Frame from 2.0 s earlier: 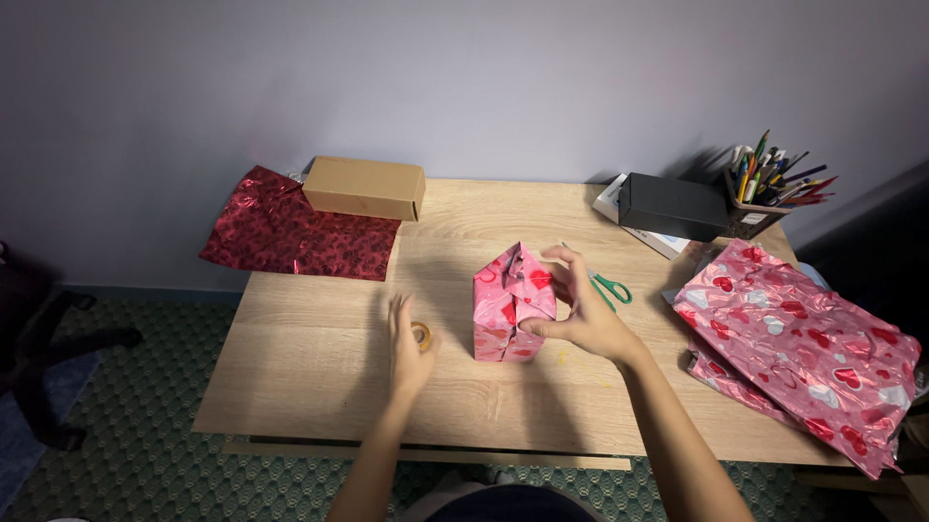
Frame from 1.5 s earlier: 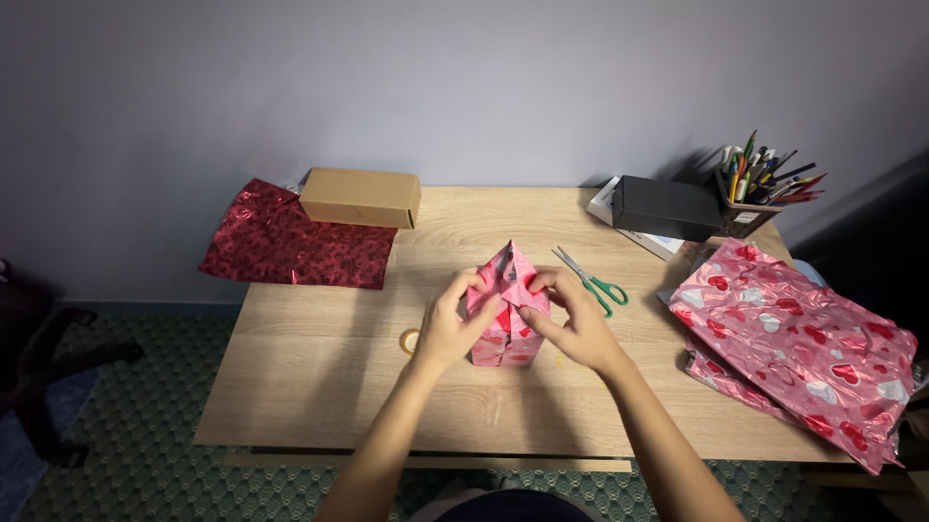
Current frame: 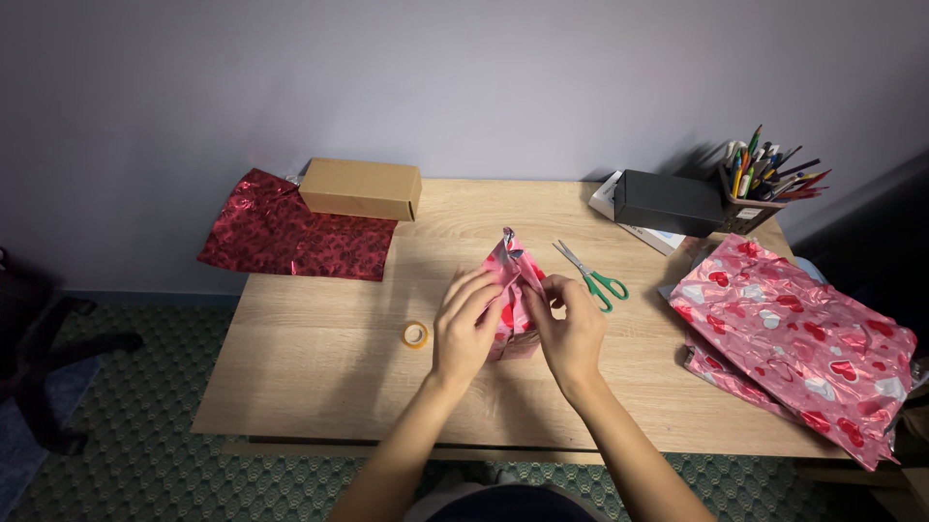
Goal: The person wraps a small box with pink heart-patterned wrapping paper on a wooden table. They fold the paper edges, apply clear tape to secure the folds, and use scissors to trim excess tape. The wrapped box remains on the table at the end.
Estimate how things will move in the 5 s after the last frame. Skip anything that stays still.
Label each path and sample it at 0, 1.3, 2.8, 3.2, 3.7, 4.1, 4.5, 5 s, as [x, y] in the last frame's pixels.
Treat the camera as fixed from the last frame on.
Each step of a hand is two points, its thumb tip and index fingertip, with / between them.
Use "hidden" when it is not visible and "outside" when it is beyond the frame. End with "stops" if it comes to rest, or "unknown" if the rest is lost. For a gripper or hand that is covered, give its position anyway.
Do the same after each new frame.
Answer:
small roll of clear tape: [415, 335] [415, 335] [415, 335] [415, 335] [415, 335] [415, 335] [420, 335] [488, 306]
left hand: [499, 296]/[497, 288] [501, 262]/[505, 254] [507, 290]/[496, 260] [504, 287]/[497, 261] [509, 282]/[507, 260] [493, 279]/[506, 257] [428, 347]/[425, 306] [494, 327]/[486, 279]
right hand: [528, 289]/[546, 287] [527, 313]/[514, 297] [505, 261]/[515, 213] [523, 278]/[533, 256] [532, 287]/[544, 259] [532, 285]/[543, 261] [520, 281]/[533, 265] [521, 280]/[533, 264]

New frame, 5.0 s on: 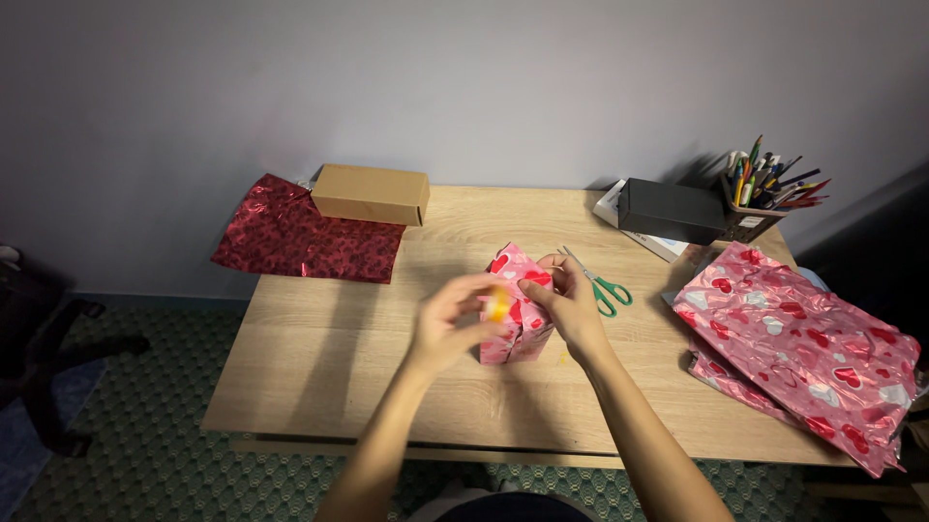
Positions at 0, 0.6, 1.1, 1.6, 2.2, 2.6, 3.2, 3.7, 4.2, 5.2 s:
small roll of clear tape: [496, 304] [519, 280] [514, 284] [513, 280] [515, 278] [522, 281] [520, 294] [507, 301] [513, 312] [517, 307]
green-handled scissors: [598, 281] [598, 281] [588, 285] [575, 286] [628, 243] [602, 188] [647, 207] [611, 195] [604, 195] [617, 290]
left hand: [500, 330]/[493, 283] [533, 303]/[521, 269] [526, 314]/[517, 274] [522, 306]/[516, 273] [520, 293]/[510, 274] [524, 301]/[518, 294] [517, 314]/[513, 319] [507, 317]/[539, 280] [521, 326]/[537, 280] [525, 322]/[534, 273]
right hand: [527, 286]/[538, 270] [581, 290]/[574, 281] [598, 316]/[609, 316] [572, 327]/[583, 334] [570, 319]/[590, 298] [547, 287]/[576, 258] [565, 284]/[595, 255] [563, 282]/[576, 251] [558, 280]/[568, 251] [620, 344]/[619, 343]

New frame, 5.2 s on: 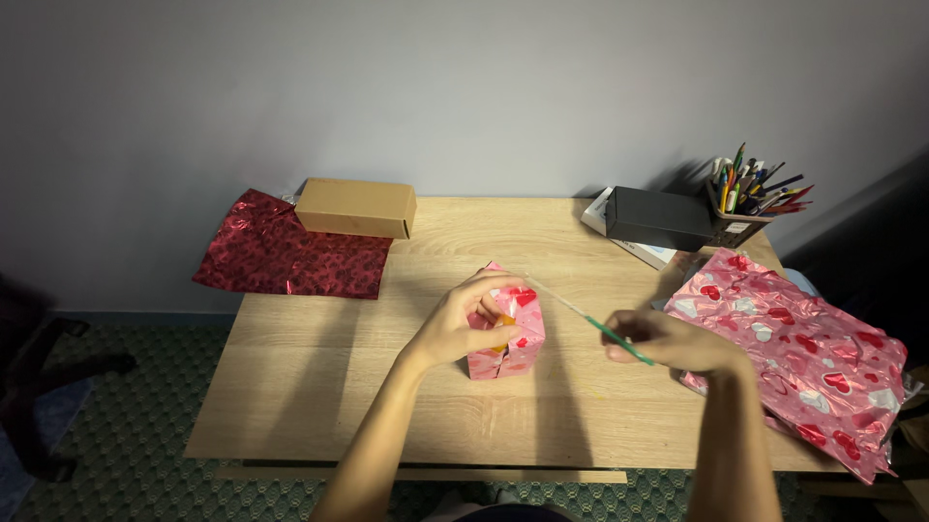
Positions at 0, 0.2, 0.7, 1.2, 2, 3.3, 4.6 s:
green-handled scissors: [595, 323] [599, 333] [576, 334] [571, 334] [566, 338] [613, 338] [561, 348]
left hand: [514, 334]/[521, 284] [515, 335]/[519, 277] [514, 341]/[519, 278] [513, 341]/[519, 279] [512, 341]/[519, 281] [508, 343]/[514, 266] [511, 343]/[517, 273]
right hand: [609, 354]/[609, 351] [622, 367]/[619, 367] [591, 364]/[601, 364] [589, 364]/[600, 365] [586, 368]/[596, 370] [611, 360]/[596, 351] [539, 274]/[534, 257]

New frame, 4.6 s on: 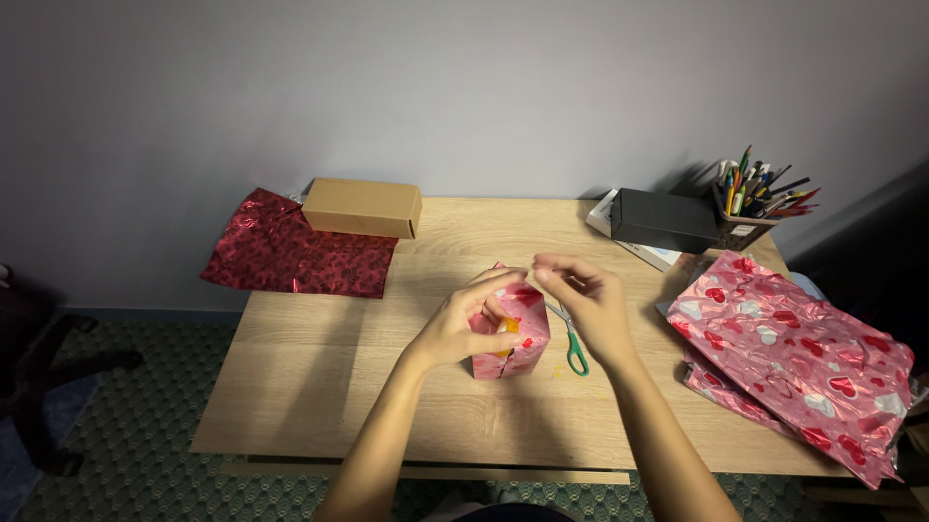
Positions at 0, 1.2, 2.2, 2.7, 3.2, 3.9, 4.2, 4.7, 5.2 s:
small roll of clear tape: [508, 328] [502, 328] [445, 340] [419, 346] stops
left hand: [517, 345]/[523, 274] [511, 342]/[523, 295] [446, 349]/[442, 341] [495, 297]/[493, 286] [496, 293]/[498, 290] stops
right hand: [545, 276]/[540, 259] [557, 264]/[549, 268] [565, 265]/[555, 285] [556, 273]/[544, 285] [529, 314]/[530, 303] [541, 314]/[545, 309] [529, 329]/[528, 317] [521, 325]/[526, 325] [514, 321]/[518, 317]

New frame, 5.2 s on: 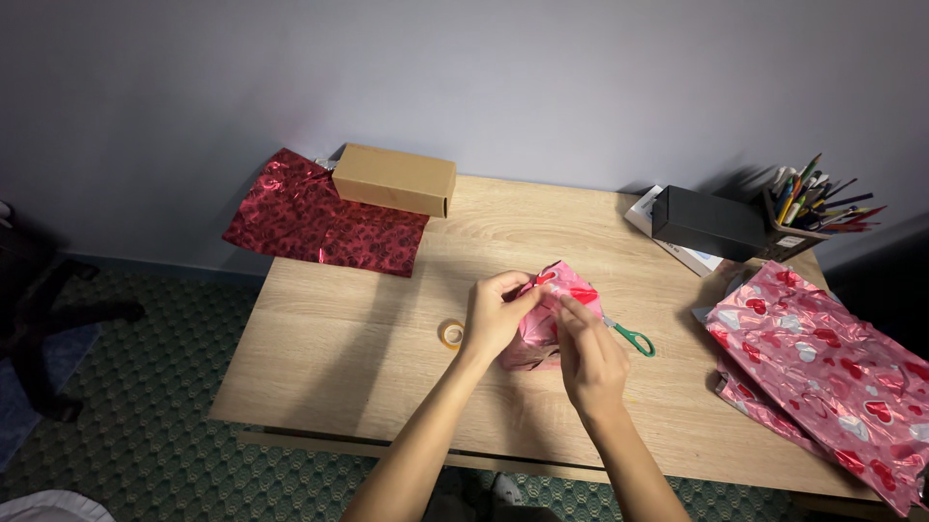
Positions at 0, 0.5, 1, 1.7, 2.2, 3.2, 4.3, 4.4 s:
left hand: [542, 289]/[544, 289] [547, 290]/[545, 292] [548, 290]/[546, 292] [548, 289]/[545, 290] [547, 288]/[544, 290] [541, 288]/[540, 285] [527, 302]/[530, 301] [530, 301]/[534, 295]
right hand: [560, 318]/[567, 314] [553, 321]/[560, 315] [551, 321]/[555, 315] [550, 325]/[553, 314] [549, 325]/[550, 312] [528, 357]/[535, 316] [567, 312]/[558, 292] [566, 311]/[558, 287]

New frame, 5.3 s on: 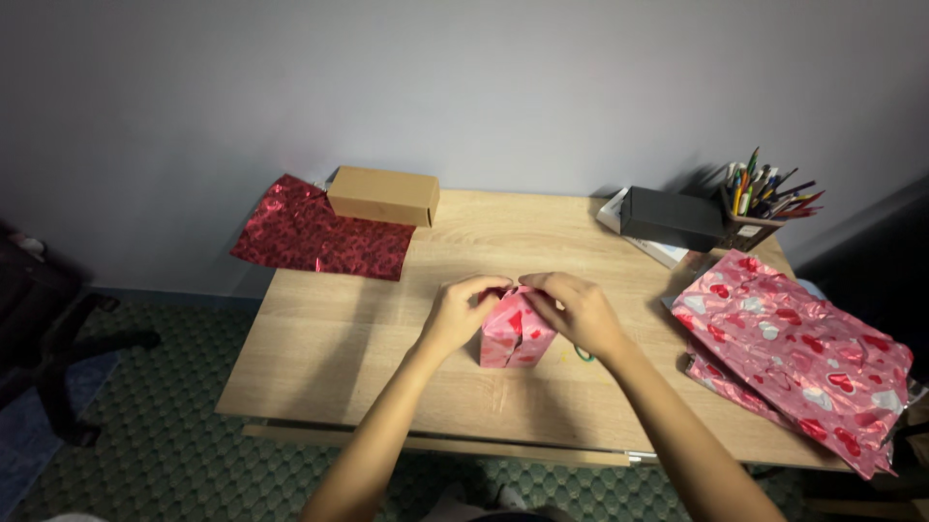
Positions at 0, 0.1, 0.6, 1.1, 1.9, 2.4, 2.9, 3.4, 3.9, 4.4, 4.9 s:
left hand: [495, 295]/[505, 281] [498, 297]/[504, 275] [494, 295]/[499, 282] [498, 290]/[502, 280] [491, 291]/[503, 278] [509, 317]/[513, 296] [510, 335]/[509, 294] [507, 305]/[514, 273] [501, 279]/[510, 270] [512, 286]/[515, 272] [514, 288]/[516, 269]
right hand: [529, 297]/[526, 282] [528, 293]/[528, 273] [522, 294]/[519, 282] [525, 288]/[521, 277] [531, 296]/[527, 280] [531, 307]/[522, 293] [523, 323]/[517, 309] [526, 299]/[526, 279] [525, 285]/[532, 271] stops

